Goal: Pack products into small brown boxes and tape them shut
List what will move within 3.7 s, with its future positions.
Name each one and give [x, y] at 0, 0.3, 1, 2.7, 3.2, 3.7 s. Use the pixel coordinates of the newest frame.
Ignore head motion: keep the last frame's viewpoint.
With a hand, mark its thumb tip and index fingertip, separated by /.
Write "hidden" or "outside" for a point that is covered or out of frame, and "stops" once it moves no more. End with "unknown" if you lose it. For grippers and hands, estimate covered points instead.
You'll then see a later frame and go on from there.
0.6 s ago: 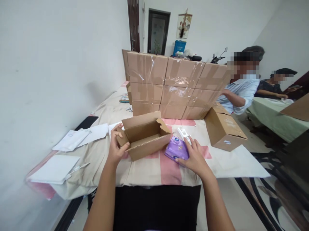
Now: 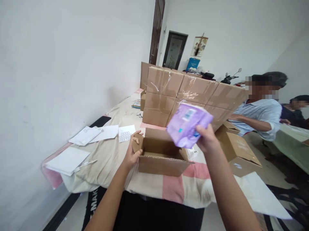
small open brown cardboard box: [161, 154] [162, 152] [168, 155] hidden [173, 153] [168, 145]
purple soft product pack: [188, 125] [175, 136] [161, 154] [168, 147] stops
closed brown cardboard box with label: [239, 153] [239, 153] [239, 153] hidden [222, 127] [222, 127]
left hand: [142, 149]/[138, 145] [142, 150]/[137, 146] [151, 155]/[146, 150] unknown
right hand: [193, 128]/[190, 114] [172, 143]/[173, 124] [164, 158]/[154, 151] unknown

